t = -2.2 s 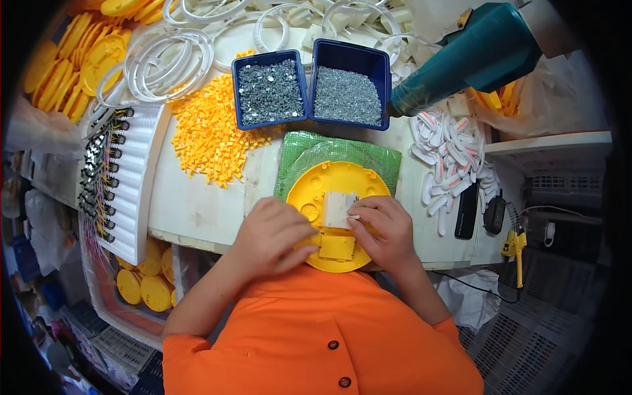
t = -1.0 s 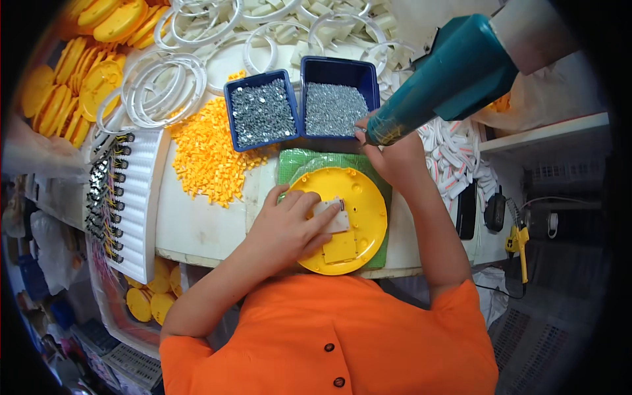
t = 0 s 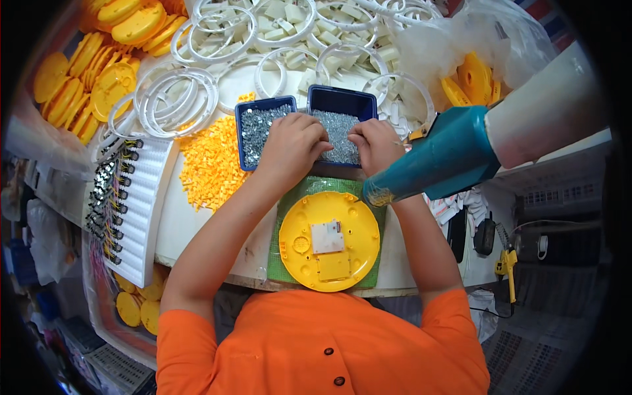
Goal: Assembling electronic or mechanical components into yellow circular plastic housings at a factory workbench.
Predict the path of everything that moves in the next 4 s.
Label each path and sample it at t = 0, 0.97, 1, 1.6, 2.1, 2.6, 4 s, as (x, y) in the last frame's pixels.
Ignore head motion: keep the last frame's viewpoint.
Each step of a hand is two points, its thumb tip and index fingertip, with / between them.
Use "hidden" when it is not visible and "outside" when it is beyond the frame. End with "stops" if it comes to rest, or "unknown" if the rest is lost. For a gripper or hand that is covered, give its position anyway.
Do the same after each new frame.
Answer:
teal electric screwdriver: (439, 155) (439, 155) (439, 155) (439, 155) (439, 155) (439, 155) (428, 198)
left hand: (330, 149)/(322, 142) (315, 228)/(308, 224) (315, 229)/(308, 224) (314, 225)/(306, 224) (311, 228)/(307, 222) (321, 137)/(321, 130) (316, 258)/(314, 250)
right hand: (354, 139)/(357, 137) (366, 181)/(366, 174) (368, 173)/(367, 166) (350, 141)/(352, 139) (365, 153)/(367, 149) (359, 243)/(363, 238) (439, 227)/(380, 181)

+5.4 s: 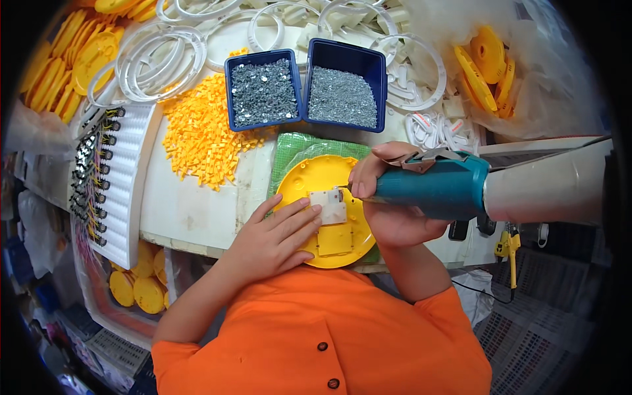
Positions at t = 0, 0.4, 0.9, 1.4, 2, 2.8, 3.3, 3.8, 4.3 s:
teal electric screwdriver: (430, 187) (412, 182) (398, 190) (394, 205) (370, 267) (461, 133) (467, 87) stops
small speaker with wires and circuit board: hidden hidden hidden hidden hidden hidden (197, 216) (304, 244) (317, 240)
left hand: (307, 254)/(318, 221) (306, 249)/(317, 223) (307, 248)/(317, 225) (310, 248)/(316, 227) (316, 244)/(319, 226) (105, 181)/(102, 176) (190, 212)/(186, 204) (289, 253)/(282, 180) (281, 227)/(290, 183)
right hand: (463, 207)/(375, 140) (436, 196)/(359, 161) (416, 190)/(333, 163) (418, 204)/(330, 169) (386, 271)/(331, 226) (439, 175)/(426, 124) (307, 219)/(286, 206) (317, 241)/(307, 232) (326, 241)/(317, 230)

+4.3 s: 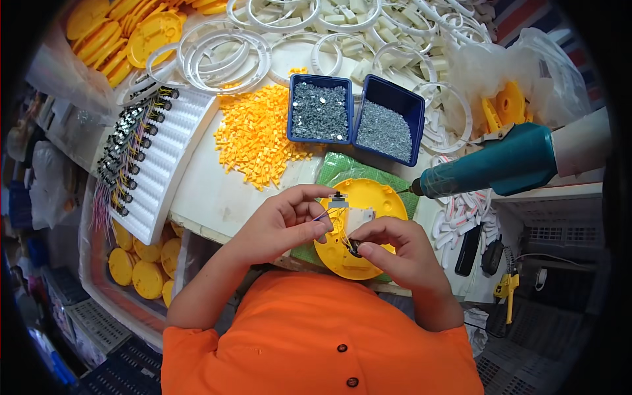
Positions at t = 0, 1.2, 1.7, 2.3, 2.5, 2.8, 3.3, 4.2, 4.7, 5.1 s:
teal electric screwdriver: (492, 165) (492, 165) (492, 165) (488, 131) (462, 187) (441, 239) (442, 227) (422, 204) (411, 210) (464, 212)
small speaker with wires and circuit board: (354, 247) (330, 224) (332, 224) (342, 217) stops
left hand: (322, 232)/(334, 195) (292, 213)/(299, 208) (318, 141)/(325, 127) (324, 137)/(323, 132) (336, 217)/(335, 210) (339, 244)/(340, 236) (342, 243)/(339, 232) (330, 268)/(329, 241) (332, 263)/(331, 236) (329, 123)/(327, 116)
right hand: (361, 249)/(353, 239) (335, 232)/(337, 223) (337, 234)/(339, 222) (515, 164)/(457, 103) (491, 206)/(419, 156) (461, 246)/(387, 208) (474, 242)/(393, 191) (450, 222)/(376, 173) (427, 216)/(357, 176) (495, 232)/(419, 169)

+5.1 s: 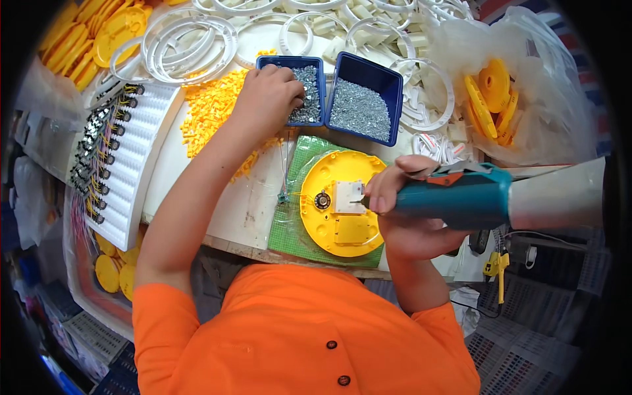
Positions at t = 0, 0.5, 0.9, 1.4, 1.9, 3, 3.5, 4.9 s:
teal electric screwdriver: (452, 196) (440, 195) (440, 206) (442, 208) (429, 211) (418, 197) (478, 102) (478, 102)
small speaker with wires and circuit board: (322, 200) (322, 200) (322, 200) (322, 200) (322, 200) (322, 200) (322, 200) (321, 186)
yellow soldering iron: (500, 270) (500, 270) (500, 270) (500, 270) (500, 270) (500, 270) (500, 270) (386, 264)
left hand: (303, 105)/(302, 97) (319, 191)/(322, 187) (329, 216)/(333, 207) (331, 218)/(332, 209) (324, 239)/(328, 197) (316, 226)/(313, 187) (285, 174)/(278, 171) (320, 210)/(322, 206)
right hand: (487, 216)/(402, 150) (467, 214)/(389, 150) (469, 225)/(388, 163) (464, 227)/(390, 170) (450, 232)/(379, 176) (446, 207)/(369, 155) (442, 226)/(443, 212) (367, 269)/(392, 258)

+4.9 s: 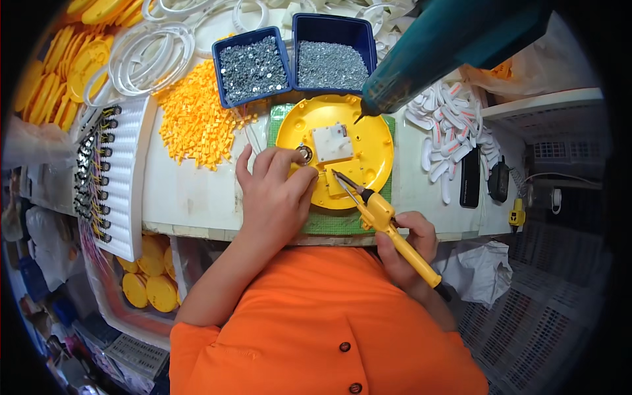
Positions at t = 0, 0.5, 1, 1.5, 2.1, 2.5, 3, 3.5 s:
yellow soldering iron: (390, 227) (390, 226) (384, 228) (374, 233) (393, 227) (393, 226) (400, 227) (416, 231)
right hand: (375, 236)/(400, 219) (377, 237)/(402, 218) (375, 242)/(392, 219) (365, 241)/(382, 229) (384, 239)/(407, 216) (379, 237)/(405, 216) (387, 238)/(412, 217) (400, 242)/(425, 222)

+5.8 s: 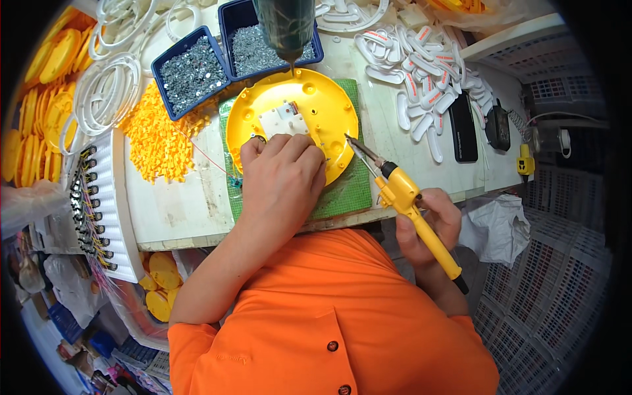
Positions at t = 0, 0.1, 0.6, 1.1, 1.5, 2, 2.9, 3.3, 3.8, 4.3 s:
yellow circular plastic housing: (292, 129) (292, 129) (292, 129) (293, 137) (285, 169) stops
small speaker with wires and circuit board: (257, 141) (257, 141) (259, 144) (261, 147) (256, 180) (253, 175) hidden hidden hidden hidden
yellow soldering iron: (411, 209) (419, 201) (394, 140) (375, 126) (392, 163) (373, 168) (397, 168) stops
left hand: (318, 165)/(314, 162) (318, 165)/(315, 161) (267, 171)/(277, 153) (160, 185)/(157, 180) (241, 188)/(240, 178) (323, 190)/(321, 179) (284, 163)/(278, 159) stops
right hand: (392, 227)/(426, 194) (399, 219)/(439, 177) (367, 154)/(387, 116) (357, 137)/(367, 94) (375, 178)/(386, 143) (343, 188)/(360, 153) (398, 176)/(391, 152) stops

